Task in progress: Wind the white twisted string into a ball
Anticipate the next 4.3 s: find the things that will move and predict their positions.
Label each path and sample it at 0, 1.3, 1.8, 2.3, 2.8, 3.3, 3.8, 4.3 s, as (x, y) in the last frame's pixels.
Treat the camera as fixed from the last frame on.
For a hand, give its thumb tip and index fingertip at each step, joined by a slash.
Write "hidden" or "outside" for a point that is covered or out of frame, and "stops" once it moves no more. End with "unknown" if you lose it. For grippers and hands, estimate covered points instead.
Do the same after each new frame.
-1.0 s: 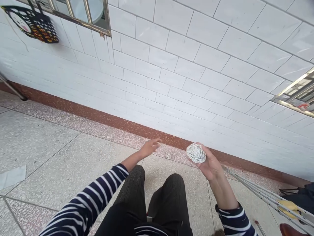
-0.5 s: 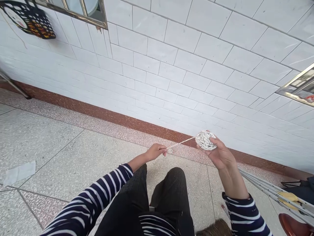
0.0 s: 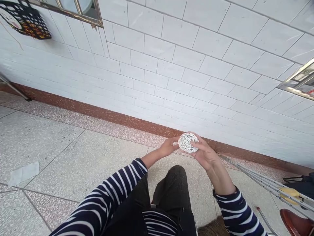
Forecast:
ball of white twisted string: (188, 143) (201, 143) (185, 147) (189, 146) (200, 136) (199, 137) (195, 134) (192, 139)
left hand: (183, 146)/(184, 141) (169, 154)/(169, 160) (178, 151)/(181, 142) (183, 145)/(185, 147) (171, 159)/(168, 165) (168, 155)/(168, 159) (178, 159)/(175, 166) (171, 154)/(172, 150)
right hand: (190, 143)/(189, 133) (207, 143)/(205, 138) (188, 149)/(189, 138) (190, 147)/(192, 137) (199, 138)/(206, 131) (203, 137)/(204, 130) (192, 138)/(200, 128) (192, 144)/(198, 132)

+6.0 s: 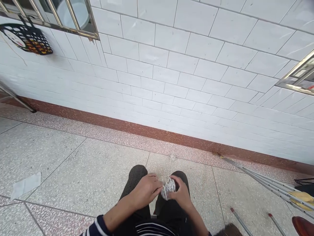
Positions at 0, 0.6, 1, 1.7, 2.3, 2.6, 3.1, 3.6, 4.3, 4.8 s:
ball of white twisted string: (169, 188) (172, 202) (185, 188) (184, 174) (212, 164) (220, 171) (239, 170) (237, 159) (219, 152) (267, 182)
left hand: (163, 188)/(160, 195) (170, 184)/(169, 190) unknown
right hand: (168, 191)/(171, 178) (181, 216)/(171, 186) (192, 196)/(186, 176) (181, 176)/(187, 166) (211, 169)/(220, 156) (220, 177)/(230, 164) (238, 175)/(248, 162) (238, 164)/(244, 150) (218, 156)/(226, 144) (264, 196)/(277, 175)

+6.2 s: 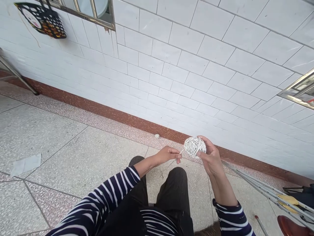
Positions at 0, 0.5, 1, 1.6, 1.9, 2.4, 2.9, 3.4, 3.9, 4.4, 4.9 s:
ball of white twisted string: (195, 147) (180, 157) (179, 178) (180, 169) (170, 196) (182, 188) (190, 181) (195, 168) (188, 167) (179, 162) (174, 184)
left hand: (183, 158)/(181, 162) (174, 157)/(171, 162) (172, 162)/(170, 165) (170, 178)/(168, 181) (169, 173)/(169, 177) (170, 169)/(173, 171) (165, 160)/(166, 164) (159, 158)/(162, 161) (173, 167)/(171, 173) (169, 170)/(166, 175) (173, 171)/(175, 171)
right hand: (196, 152)/(200, 138) (176, 160)/(178, 149) (184, 181)/(182, 162) (177, 172)/(180, 162) (174, 199)/(171, 182) (186, 192)/(181, 175) (195, 180)/(188, 167) (199, 168)/(194, 157) (192, 167)/(191, 156) (177, 166)/(178, 156) (177, 186)/(174, 171)

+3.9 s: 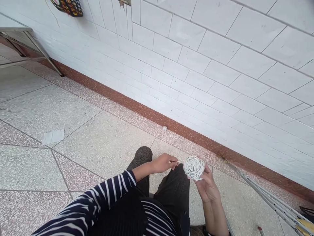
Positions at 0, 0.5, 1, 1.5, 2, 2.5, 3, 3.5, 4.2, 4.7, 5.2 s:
ball of white twisted string: (194, 168) (184, 161) (176, 182) (177, 178) (175, 183) (172, 182) (177, 183) (177, 184) (177, 186) (184, 179) (200, 180)
left hand: (177, 164)/(174, 170) (173, 167)/(169, 171) (176, 169)/(179, 169) (177, 167)/(179, 166) (173, 165)/(174, 165) (171, 158)/(171, 160) (171, 152)/(171, 155) (177, 157)/(172, 167) (174, 168)/(174, 169) (176, 154)/(176, 154) (154, 129)/(153, 129)
right hand: (199, 171)/(199, 158) (182, 165)/(184, 154) (179, 186)/(177, 169) (180, 181)/(180, 166) (178, 185)/(175, 166) (177, 186)/(170, 168) (181, 182)/(173, 171) (180, 184)/(172, 174) (181, 185)/(175, 178) (188, 173)/(180, 169) (213, 177)/(194, 158)

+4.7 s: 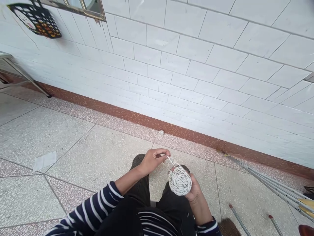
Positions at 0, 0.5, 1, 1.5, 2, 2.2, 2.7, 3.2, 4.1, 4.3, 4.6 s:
ball of white twisted string: (180, 181) (195, 179) (186, 169) (186, 178) (178, 183) (180, 178) (185, 175) (183, 178) (187, 176) (199, 162) (189, 152)
left hand: (168, 157)/(169, 157) (145, 136)/(144, 136) (174, 157)/(176, 157) (178, 166)/(177, 167) (165, 142)/(163, 148) (164, 148)/(162, 154) (178, 164)/(176, 168) (173, 158)/(168, 163) (172, 162)/(168, 167) (167, 168)/(162, 173) (169, 172)/(163, 177)
right hand: (182, 174)/(174, 171) (206, 173)/(188, 158) (191, 166)/(187, 162) (189, 177)/(185, 167) (184, 187)/(177, 169) (185, 182)/(180, 164) (188, 178)/(186, 163) (186, 182)/(181, 159) (192, 181)/(187, 159) (200, 164)/(200, 155) (185, 155)/(193, 147)

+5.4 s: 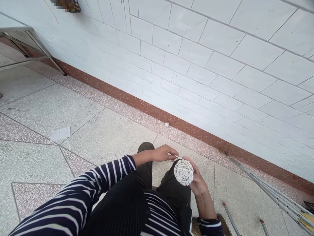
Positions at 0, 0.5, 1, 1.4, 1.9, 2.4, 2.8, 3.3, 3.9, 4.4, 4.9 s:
ball of white twisted string: (184, 172) (201, 173) (190, 161) (213, 169) (285, 186) (236, 160) (192, 142) (172, 156) (187, 154) (210, 149) (214, 160)
left hand: (177, 159)/(176, 162) (166, 147)/(164, 151) (181, 157)/(181, 160) (168, 161)/(168, 166) (161, 142)/(164, 144) (171, 124)/(177, 121) (177, 155)/(174, 161) (170, 145)/(170, 150) (173, 169)/(169, 174) (171, 164)/(170, 163) (161, 146)/(159, 151)
right hand: (187, 177)/(184, 158) (210, 174)/(205, 161) (193, 161)/(193, 153) (222, 170)/(217, 159) unknown

